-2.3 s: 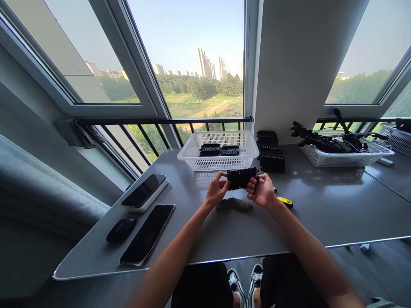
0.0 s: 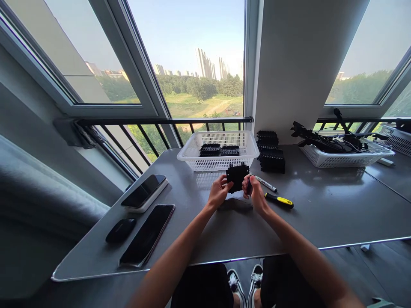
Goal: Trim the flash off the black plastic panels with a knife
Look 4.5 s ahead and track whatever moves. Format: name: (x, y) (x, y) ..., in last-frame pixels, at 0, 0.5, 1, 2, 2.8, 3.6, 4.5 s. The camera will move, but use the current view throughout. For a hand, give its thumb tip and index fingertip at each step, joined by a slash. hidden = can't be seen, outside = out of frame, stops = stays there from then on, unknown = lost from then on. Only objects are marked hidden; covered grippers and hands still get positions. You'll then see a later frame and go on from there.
black plastic panel: (237, 177) (243, 178) (244, 179) (229, 172) (242, 175) (242, 171) (248, 175)
blue-handled knife: (248, 186) (246, 190) (250, 188) hidden (264, 179) (244, 192) (245, 194)
left hand: (235, 183)/(232, 180) (238, 188)/(236, 184) (238, 188)/(236, 186) (226, 177)/(224, 171) (232, 179)/(229, 174) (234, 182)/(229, 173) (238, 186)/(234, 175)

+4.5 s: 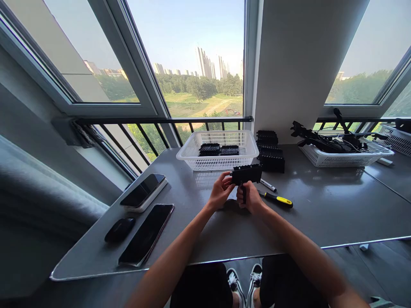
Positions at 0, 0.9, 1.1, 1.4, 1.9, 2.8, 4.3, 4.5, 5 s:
black plastic panel: (247, 175) (241, 173) (239, 172) (231, 168) (231, 168) (233, 174) (216, 167) (210, 167) (217, 170)
blue-handled knife: (244, 193) (252, 189) (251, 186) (250, 179) (237, 197) stops
flat file with yellow and black handle: (265, 194) (265, 194) (265, 194) (265, 194) (265, 194) (265, 194) (262, 194) (260, 192) (258, 181)
left hand: (237, 185)/(233, 175) (231, 182)/(227, 172) (230, 181)/(226, 171) (225, 178)/(219, 169) (224, 178)/(219, 169) (222, 182)/(224, 178) (211, 175)/(200, 171) (206, 174)/(194, 172) (211, 176)/(200, 167)
right hand: (242, 184)/(242, 192) (251, 179)/(251, 187) (252, 175)/(250, 184) (245, 179)/(246, 180) (235, 197)/(236, 193) (249, 175)/(249, 180) (254, 193)/(256, 191) (252, 190)/(254, 191) (254, 176)/(255, 185)

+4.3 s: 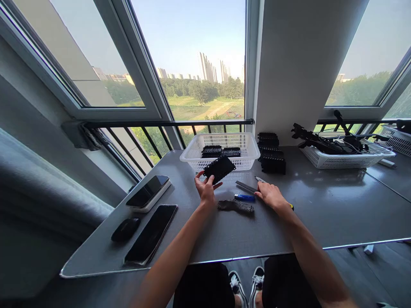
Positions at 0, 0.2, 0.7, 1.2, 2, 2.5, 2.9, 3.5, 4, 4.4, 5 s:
black plastic panel: (219, 169) (214, 168) (220, 171) (239, 185) (236, 184) stops
flat file with yellow and black handle: (264, 194) (262, 192) (260, 182) (258, 185) (254, 187) (255, 187) (260, 184) (255, 188) (257, 185) (265, 180) (259, 181)
left hand: (214, 176)/(203, 172) (209, 175)/(198, 174) (214, 177)/(203, 169) (235, 182)/(227, 173) (232, 181)/(227, 175) stops
right hand: (257, 194)/(258, 192) (254, 191)/(256, 191) (256, 177)/(257, 186) (250, 179)/(256, 185) (246, 181)/(253, 187) (247, 181)/(253, 187) (251, 177)/(258, 185) (245, 181)/(252, 187) (250, 178)/(256, 185) (257, 173)/(263, 181) (253, 175)/(260, 183)

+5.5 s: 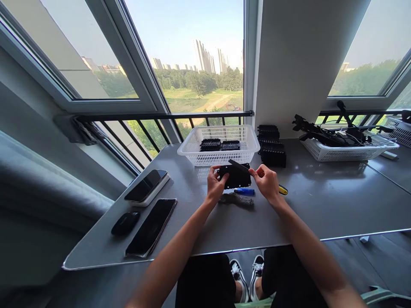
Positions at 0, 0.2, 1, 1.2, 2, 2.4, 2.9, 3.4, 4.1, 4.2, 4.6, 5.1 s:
flat file with yellow and black handle: (257, 175) (263, 174) (254, 180) (262, 175) (263, 169) (261, 173) (259, 175) (254, 173) (259, 171) (256, 170) (245, 181) (249, 179)
left hand: (229, 174)/(222, 168) (229, 173)/(221, 168) (230, 174)/(223, 168) (228, 173)/(221, 168) (232, 175)/(225, 170) (235, 177)/(228, 170) (234, 174)/(230, 173) (222, 168)/(224, 168) (238, 177)/(234, 171) (236, 176)/(230, 170) stops
right hand: (251, 169)/(259, 177) (255, 167)/(262, 175) (246, 173)/(253, 180) (254, 168)/(260, 176) (251, 168)/(259, 166) (248, 171)/(255, 169) (248, 173)/(252, 178) (246, 174)/(247, 169) (248, 171)/(249, 170) (252, 167)/(251, 171) (241, 176)/(244, 186) (245, 174)/(247, 185)

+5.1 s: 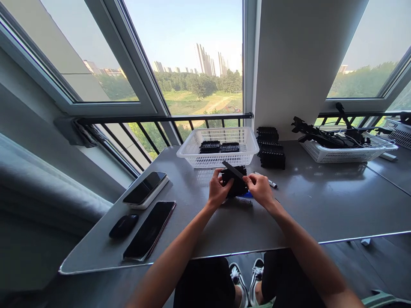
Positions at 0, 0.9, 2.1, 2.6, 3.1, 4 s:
black plastic panel: (234, 181) (233, 181) (230, 180) (240, 188) (233, 181) (236, 178)
flat file with yellow and black handle: (248, 181) (250, 180) (258, 177) (259, 175) (257, 179) (261, 169)
left hand: (235, 179)/(226, 173) (234, 178)/(224, 173) (230, 177)/(221, 169) (238, 186)/(237, 175) (233, 179)/(226, 171) (233, 179)/(229, 173)
right hand: (244, 176)/(247, 187) (245, 176)/(247, 185) (252, 172)/(252, 178) (247, 172)/(252, 173) (243, 176)/(249, 174) (255, 167)/(254, 170)

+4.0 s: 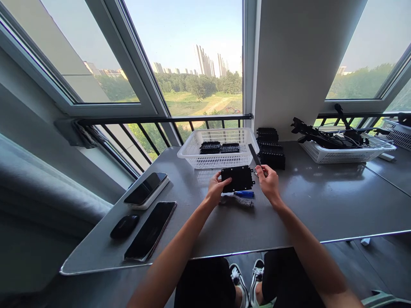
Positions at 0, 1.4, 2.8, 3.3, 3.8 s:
flat file with yellow and black handle: (261, 169) (263, 177) (258, 179) (256, 181) (253, 182)
right hand: (256, 168)/(255, 170) (254, 171)/(259, 178) (251, 172)/(258, 180) (248, 175)/(255, 181) (245, 176)/(252, 182)

